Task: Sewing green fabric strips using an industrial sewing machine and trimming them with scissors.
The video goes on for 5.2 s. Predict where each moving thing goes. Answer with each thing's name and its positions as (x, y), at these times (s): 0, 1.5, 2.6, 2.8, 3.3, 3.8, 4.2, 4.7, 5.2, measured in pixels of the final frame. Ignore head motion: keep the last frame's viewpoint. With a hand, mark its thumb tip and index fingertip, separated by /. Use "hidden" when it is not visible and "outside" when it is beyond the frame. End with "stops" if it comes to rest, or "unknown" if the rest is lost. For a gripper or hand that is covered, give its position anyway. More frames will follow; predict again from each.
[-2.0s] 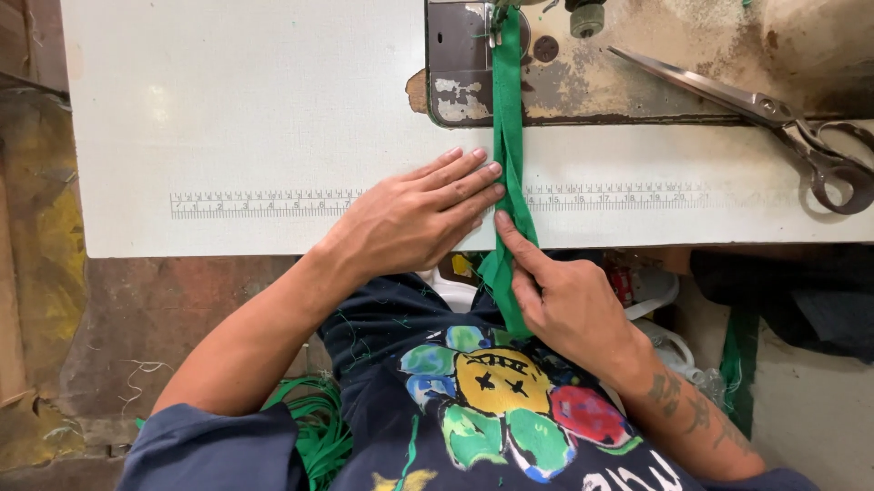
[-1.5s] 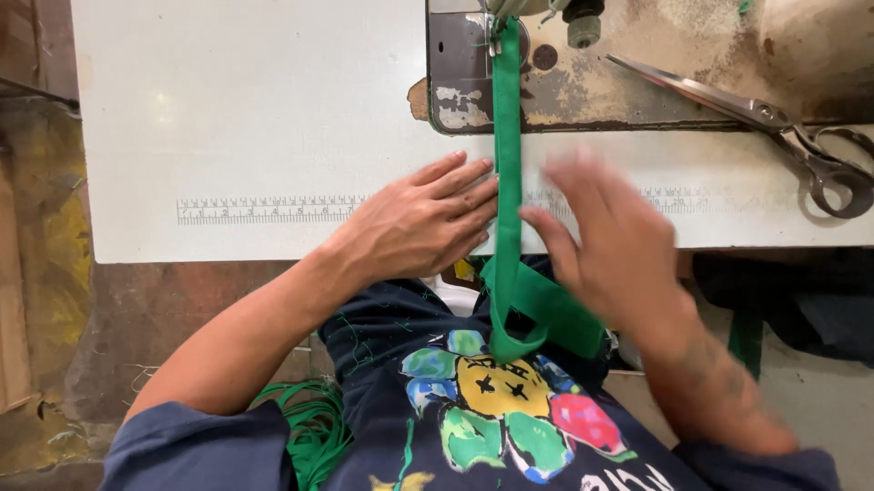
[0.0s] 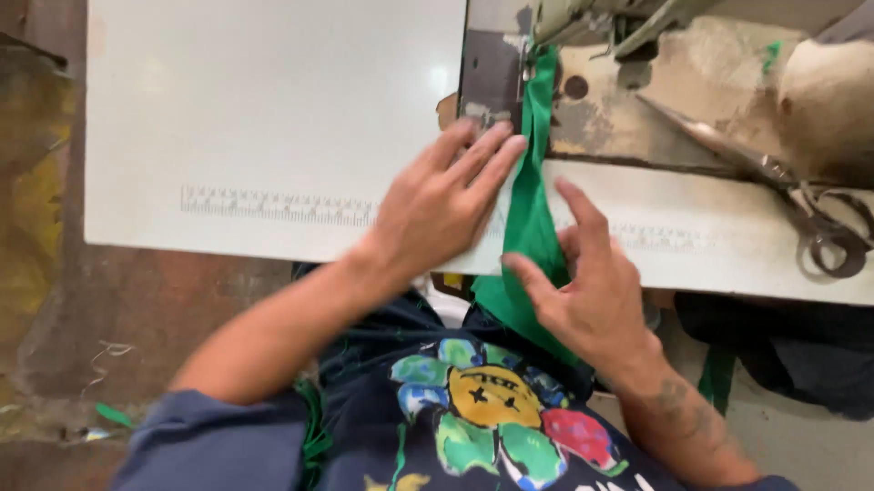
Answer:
long folded green fabric strip: (529, 198) (532, 213) (533, 163) (531, 161) (527, 186) (533, 229) (534, 222) (524, 213) (530, 198)
left hand: (500, 186)/(521, 161) (504, 254)/(526, 223) (501, 218)/(522, 184) (500, 189)/(523, 157) (518, 296)/(484, 299) (559, 383)/(532, 363) (516, 288)/(511, 265) (504, 290)/(507, 269) (506, 251)/(522, 218)
right hand: (509, 260)/(565, 177) (536, 217)/(551, 154) (525, 208)/(522, 141) (530, 180)/(526, 114) (607, 216)/(628, 175) (545, 284)/(558, 251) (549, 297)/(564, 247) (523, 302)/(504, 248) (525, 238)/(548, 174)

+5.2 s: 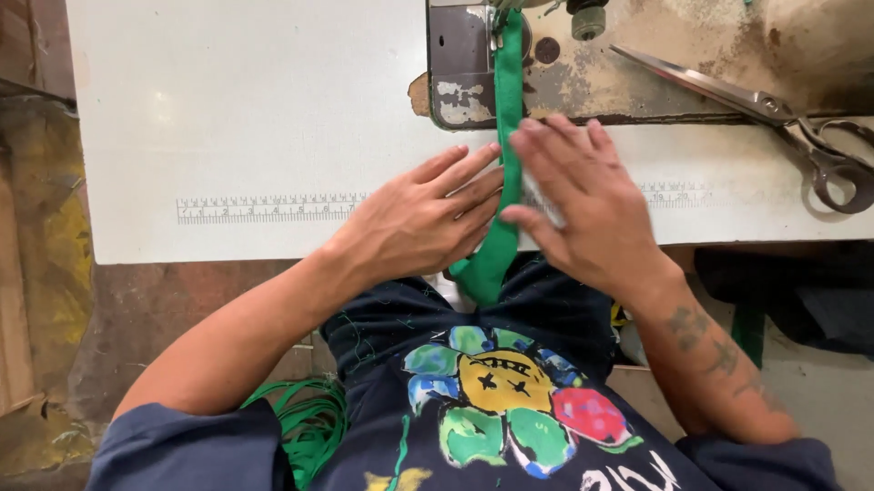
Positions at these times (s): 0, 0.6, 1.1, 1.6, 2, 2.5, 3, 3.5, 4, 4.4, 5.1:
long folded green fabric strip: (511, 170) (512, 152) (508, 140) (503, 149) (514, 181) (511, 192) (508, 175) (511, 158) (511, 153) (511, 151) (508, 141)
left hand: (493, 226)/(505, 192) (487, 243)/(502, 209) (483, 191)/(499, 160) (489, 169)/(499, 116) (558, 339)/(540, 325) (500, 253)/(500, 230) (486, 239)/(493, 214) (485, 212)/(514, 178) (480, 223)/(511, 182) (485, 220)/(509, 191) (476, 165)/(498, 136)
right hand: (509, 211)/(523, 142) (497, 238)/(501, 156) (499, 192)/(499, 107) (500, 149)/(497, 63) (509, 257)/(538, 191) (530, 246)/(519, 196) (517, 262)/(493, 211) (505, 228)/(536, 184) (506, 209)/(504, 120) (505, 212)/(499, 126) (509, 167)/(495, 87)

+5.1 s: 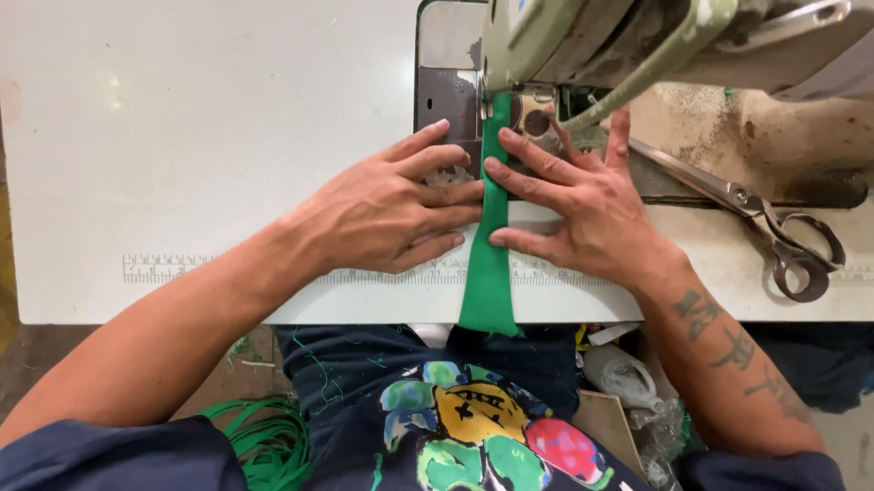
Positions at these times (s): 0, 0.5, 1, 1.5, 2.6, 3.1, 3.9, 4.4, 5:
long folded green fabric strip: (494, 218) (504, 215) (504, 243) (499, 226) (489, 228) (494, 226) (498, 213) stops
large metal scissors: (742, 198) (742, 198) (742, 198) (742, 198) (742, 198) (742, 198) (742, 198) (742, 198) (676, 269)
left hand: (462, 246)/(485, 214) (521, 311)/(498, 266) (481, 329)/(471, 301) (480, 335)/(487, 309) (479, 290)/(486, 255) (470, 301)/(488, 256) (470, 252)/(492, 200) (463, 215)/(472, 160) (460, 199)/(456, 198)
right hand: (494, 243)/(485, 166) (531, 209)/(542, 160) (529, 305)/(545, 262) (508, 322)/(484, 280) (495, 296)/(507, 262) (481, 286)/(484, 206) (492, 229)/(485, 156) (586, 163)/(647, 94) (528, 226)/(564, 236)

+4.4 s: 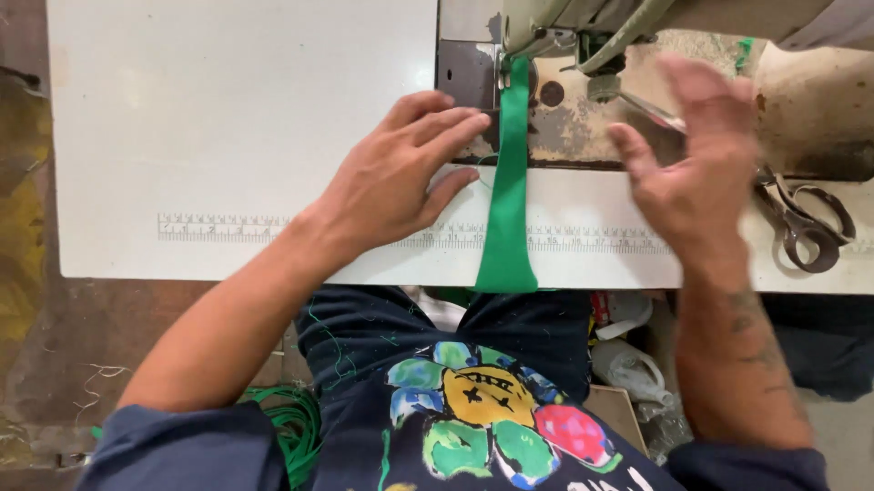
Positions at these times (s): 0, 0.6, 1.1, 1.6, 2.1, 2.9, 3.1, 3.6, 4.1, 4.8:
long folded green fabric strip: (511, 184) (511, 184) (511, 184) (515, 188) (524, 204) (504, 197) (513, 199) (508, 193) stops
large metal scissors: (758, 175) (685, 230) (659, 219) (760, 194) (757, 186) stops
left hand: (479, 177)/(489, 123) (477, 163)/(472, 163) (477, 187)/(472, 187) (500, 341)/(480, 301) (493, 294)/(473, 265) (485, 285)/(489, 264) (499, 237)/(512, 202) (488, 248)/(507, 204) (478, 258)/(503, 226) (483, 185)/(509, 150)
right hand: (598, 128)/(658, 59) (542, 191)/(575, 204) (520, 185)/(550, 195) (652, 139)/(677, 108) (550, 245)/(562, 213) (505, 285)/(485, 235) (506, 286)/(492, 244) (501, 238)/(516, 160) (493, 258)/(499, 175) (500, 185)/(503, 104)

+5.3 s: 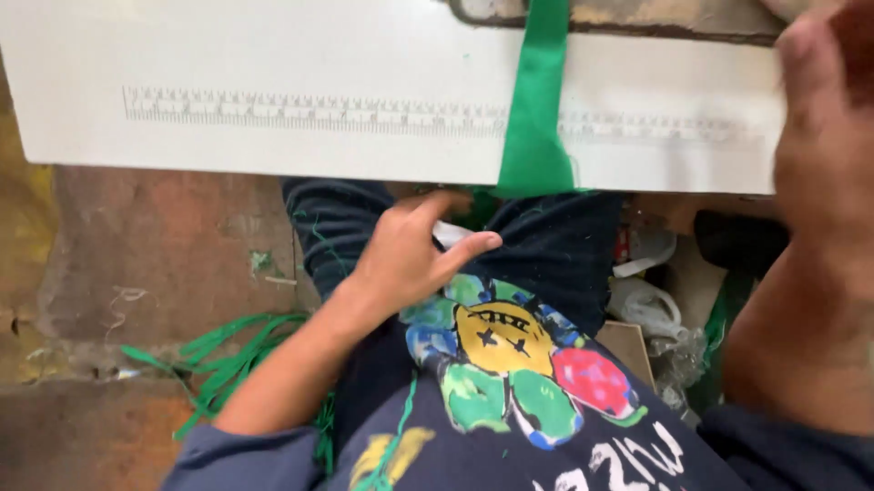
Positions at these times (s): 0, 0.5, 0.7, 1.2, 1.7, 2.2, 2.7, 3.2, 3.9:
long folded green fabric strip: (538, 95) (557, 108) (558, 111) (546, 100) (538, 94) (541, 78) (538, 80) (542, 75) (557, 87)
left hand: (499, 231)/(468, 201) (538, 186)/(507, 148) (544, 161)/(529, 128) (510, 178)/(535, 148) (522, 123)/(545, 69) (518, 112)/(536, 72) (514, 119)/(535, 78) (514, 101)/(539, 57) (468, 193)/(458, 207)

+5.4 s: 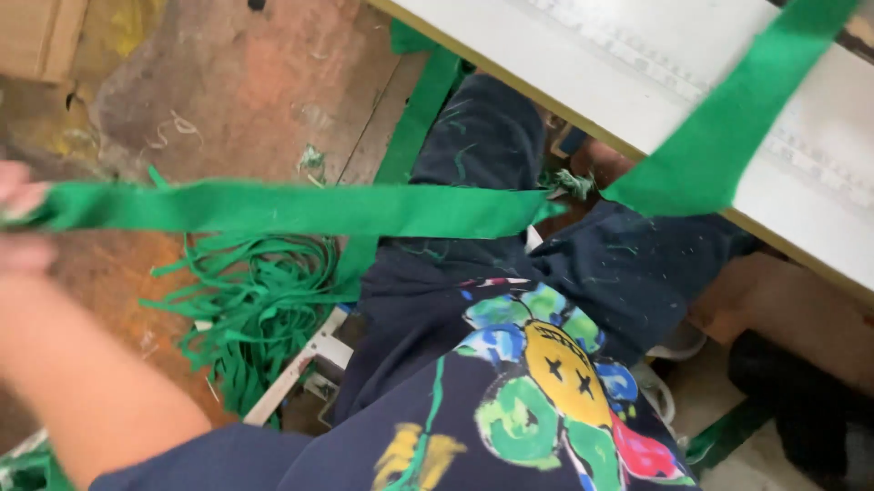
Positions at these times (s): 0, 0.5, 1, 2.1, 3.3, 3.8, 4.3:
long folded green fabric strip: (737, 116) (737, 116) (737, 116) (675, 112) (664, 100) (660, 103) (666, 109)
flat green fabric strip: (294, 209) (434, 198) stops
left hand: outside (556, 270)/(565, 242) (546, 209)/(566, 194) (642, 173)/(661, 137) (695, 79)/(705, 29) (661, 114)/(710, 65) (645, 104)/(696, 74)

